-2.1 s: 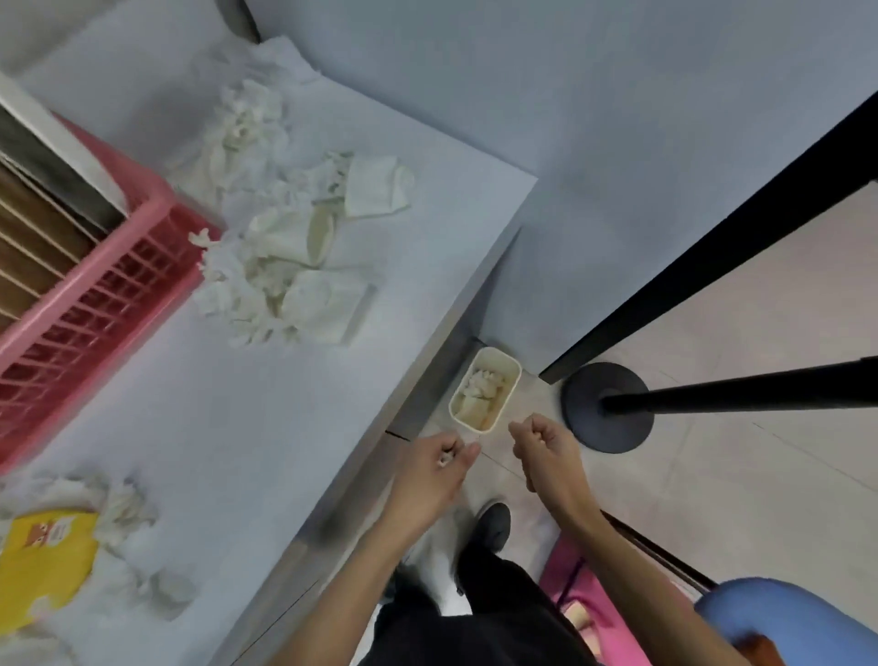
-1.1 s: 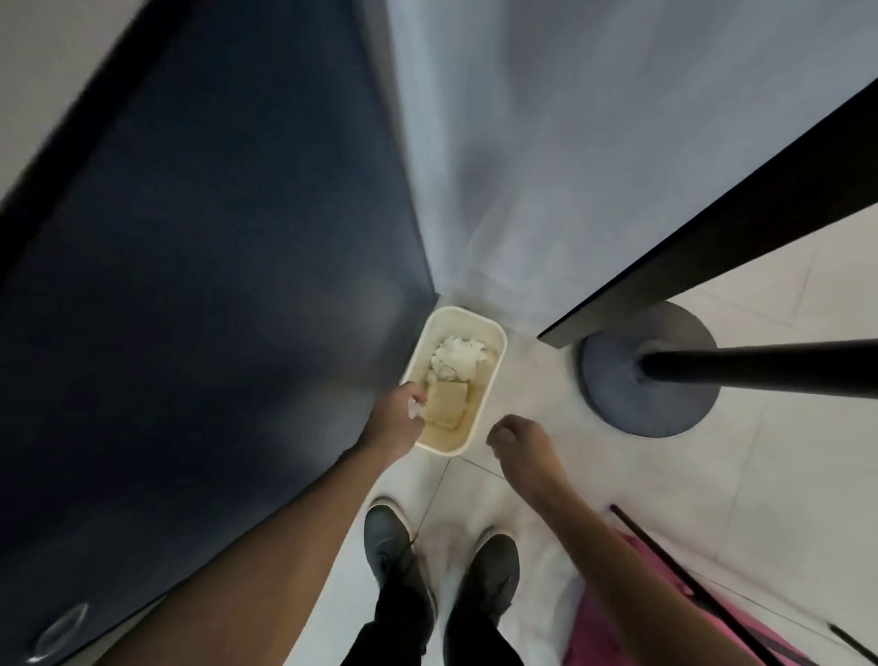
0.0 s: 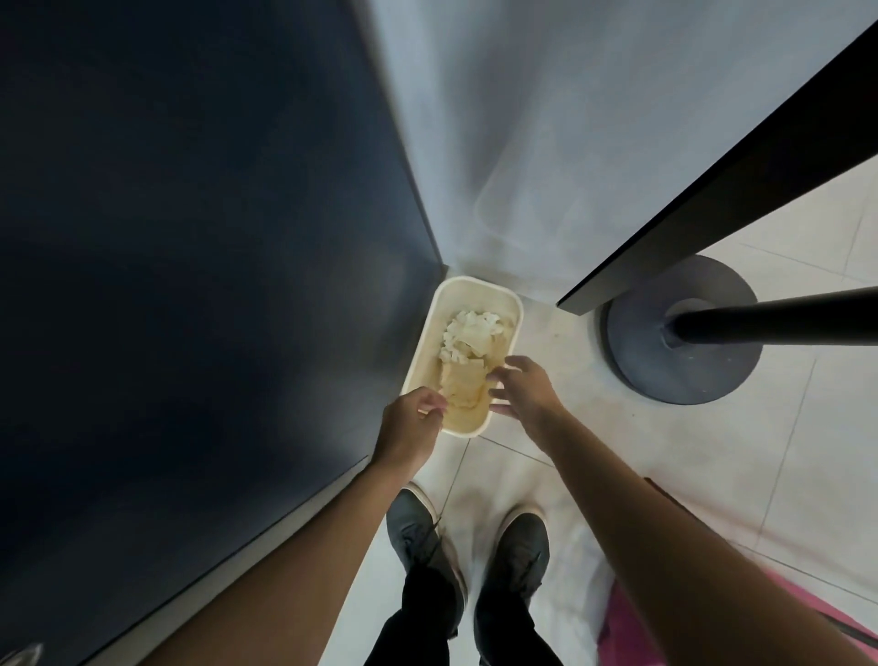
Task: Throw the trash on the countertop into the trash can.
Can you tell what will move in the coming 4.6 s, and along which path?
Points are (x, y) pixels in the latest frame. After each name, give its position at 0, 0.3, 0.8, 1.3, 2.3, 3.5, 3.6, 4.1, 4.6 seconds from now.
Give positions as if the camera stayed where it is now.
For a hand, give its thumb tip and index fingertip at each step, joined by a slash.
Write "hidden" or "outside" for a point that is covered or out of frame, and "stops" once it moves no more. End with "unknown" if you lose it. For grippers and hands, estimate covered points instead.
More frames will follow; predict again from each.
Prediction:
left hand: (433, 413)/(448, 412) (434, 438)/(450, 438) unknown
right hand: (492, 380)/(501, 364) (507, 423)/(496, 421) unknown

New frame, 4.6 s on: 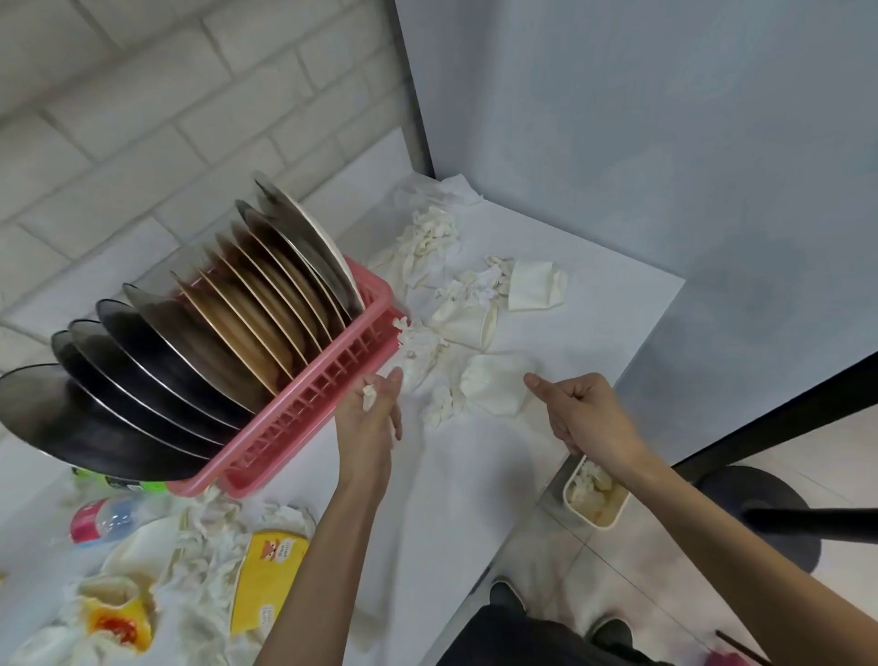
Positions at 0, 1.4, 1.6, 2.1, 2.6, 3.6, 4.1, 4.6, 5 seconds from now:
crumpled white tissue: (369, 397) (620, 491) (605, 493) hidden hidden hidden hidden hidden hidden
left hand: (399, 379)/(390, 400) (639, 490)/(628, 502) (617, 500)/(614, 495) (593, 499)/(596, 495) (587, 493)/(595, 494) (647, 497)/(665, 488) (523, 535)/(548, 529) (424, 438)/(427, 415) (439, 422)/(435, 386)
right hand: (531, 373)/(572, 429) (675, 499)/(703, 529) (659, 512)/(684, 533) (636, 520)/(646, 530) (604, 479)/(603, 476) (678, 498)/(671, 506) (568, 476)/(564, 469) (471, 405)/(496, 367) (492, 407)/(506, 373)

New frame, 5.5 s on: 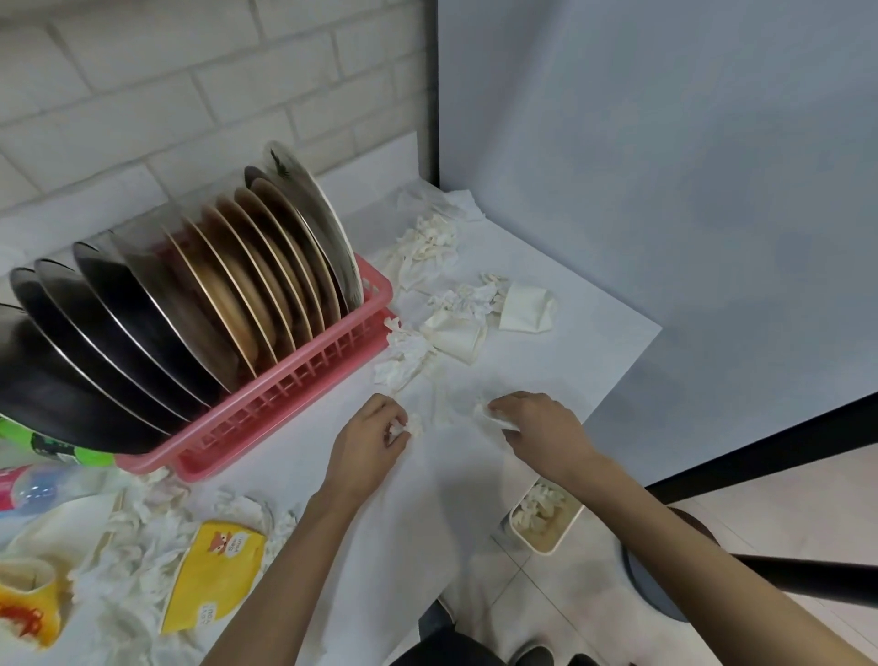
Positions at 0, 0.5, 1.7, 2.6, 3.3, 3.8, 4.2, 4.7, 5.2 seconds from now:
crushed white paper cup: (497, 416) (534, 414) (680, 604) (574, 570) (560, 542) (545, 518) (536, 516) stops
torn white tissue piece: (405, 426) (449, 438) (634, 564) (542, 536) hidden hidden hidden hidden hidden
left hand: (400, 436)/(404, 428) (442, 438)/(450, 420) (624, 561)/(636, 547) (538, 534)/(541, 531) (539, 515)/(546, 515) (515, 530)/(524, 506) (533, 534)/(539, 515) (566, 541)/(575, 544) (602, 589)/(610, 590)
right hand: (510, 422)/(486, 400) (536, 428)/(534, 384) (697, 603)/(697, 560) (580, 566)/(583, 546) (573, 533)/(574, 515) (563, 516)/(560, 503) (576, 529)/(568, 521) (607, 553)/(593, 545) (663, 581)/(646, 568)

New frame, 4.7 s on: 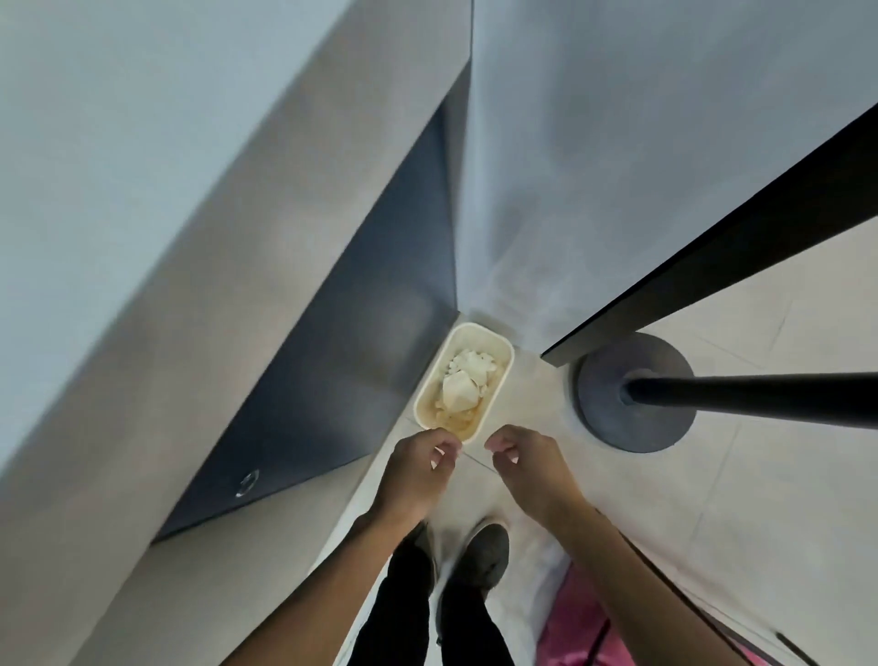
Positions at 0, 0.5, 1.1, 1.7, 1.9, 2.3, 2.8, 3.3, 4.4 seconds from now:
left hand: (449, 451)/(462, 452) (404, 647)/(430, 634) outside outside outside outside unknown
right hand: (507, 456)/(486, 449) (534, 613)/(501, 575) outside outside outside outside unknown

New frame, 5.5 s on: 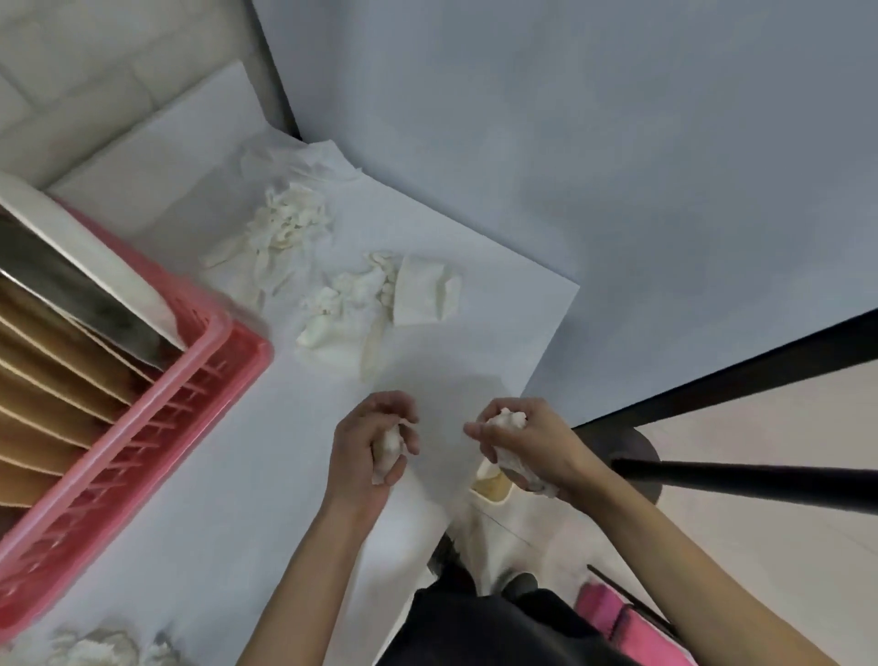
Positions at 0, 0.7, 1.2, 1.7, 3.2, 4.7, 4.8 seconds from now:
large crumpled white tissue: (514, 446) (692, 585) (608, 539) (540, 502) (519, 449) hidden hidden
thin white tissue piece: (390, 449) (590, 547) (541, 507) (503, 490) hidden hidden hidden
left hand: (395, 425)/(413, 415) (600, 537)/(605, 532) (541, 507)/(549, 507) (504, 486)/(502, 484) (500, 472)/(506, 473) (450, 507)/(479, 518) (417, 484)/(444, 488)
right hand: (465, 426)/(479, 441) (650, 540)/(665, 572) (590, 513)/(595, 530) (546, 485)/(533, 491) (531, 462)/(523, 466) (534, 470)/(539, 496) (516, 443)/(518, 468)

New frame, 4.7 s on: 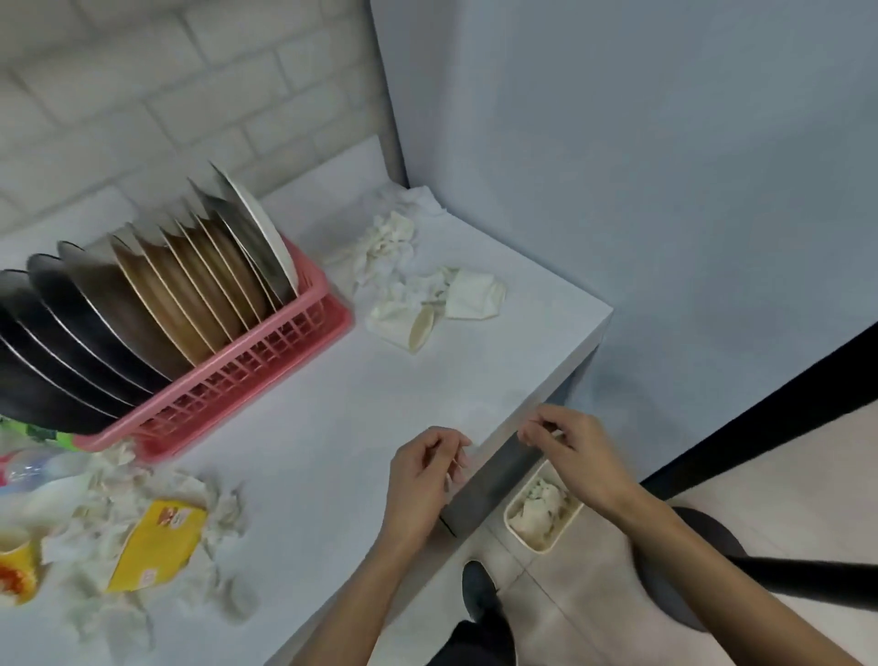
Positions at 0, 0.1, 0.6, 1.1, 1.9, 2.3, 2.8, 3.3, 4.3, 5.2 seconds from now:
white tissue wad: (399, 293) (399, 293) (411, 284) (388, 256) (462, 272) (473, 273) (487, 275) (484, 276) hidden hidden
small shredded tissue piece: hidden hidden hidden hidden (391, 271) (399, 284) (395, 277) (400, 271) (411, 256) hidden
left hand: (450, 438)/(471, 451) (429, 414)/(448, 420) (426, 299)/(409, 289) (394, 264)/(395, 266) (424, 294)/(442, 291) (395, 283)/(388, 291) (386, 295)/(386, 293) (396, 278)/(394, 273) (423, 269)/(418, 264) (480, 287)/(452, 307)
right hand: (526, 426)/(525, 446) (514, 401)/(510, 417) (470, 338)/(461, 349) (461, 285)/(453, 277) (449, 280)/(446, 285) (466, 261)/(487, 291) (465, 282)/(476, 308) (472, 285)/(464, 292) (501, 280)/(517, 301) (513, 286)/(539, 316)

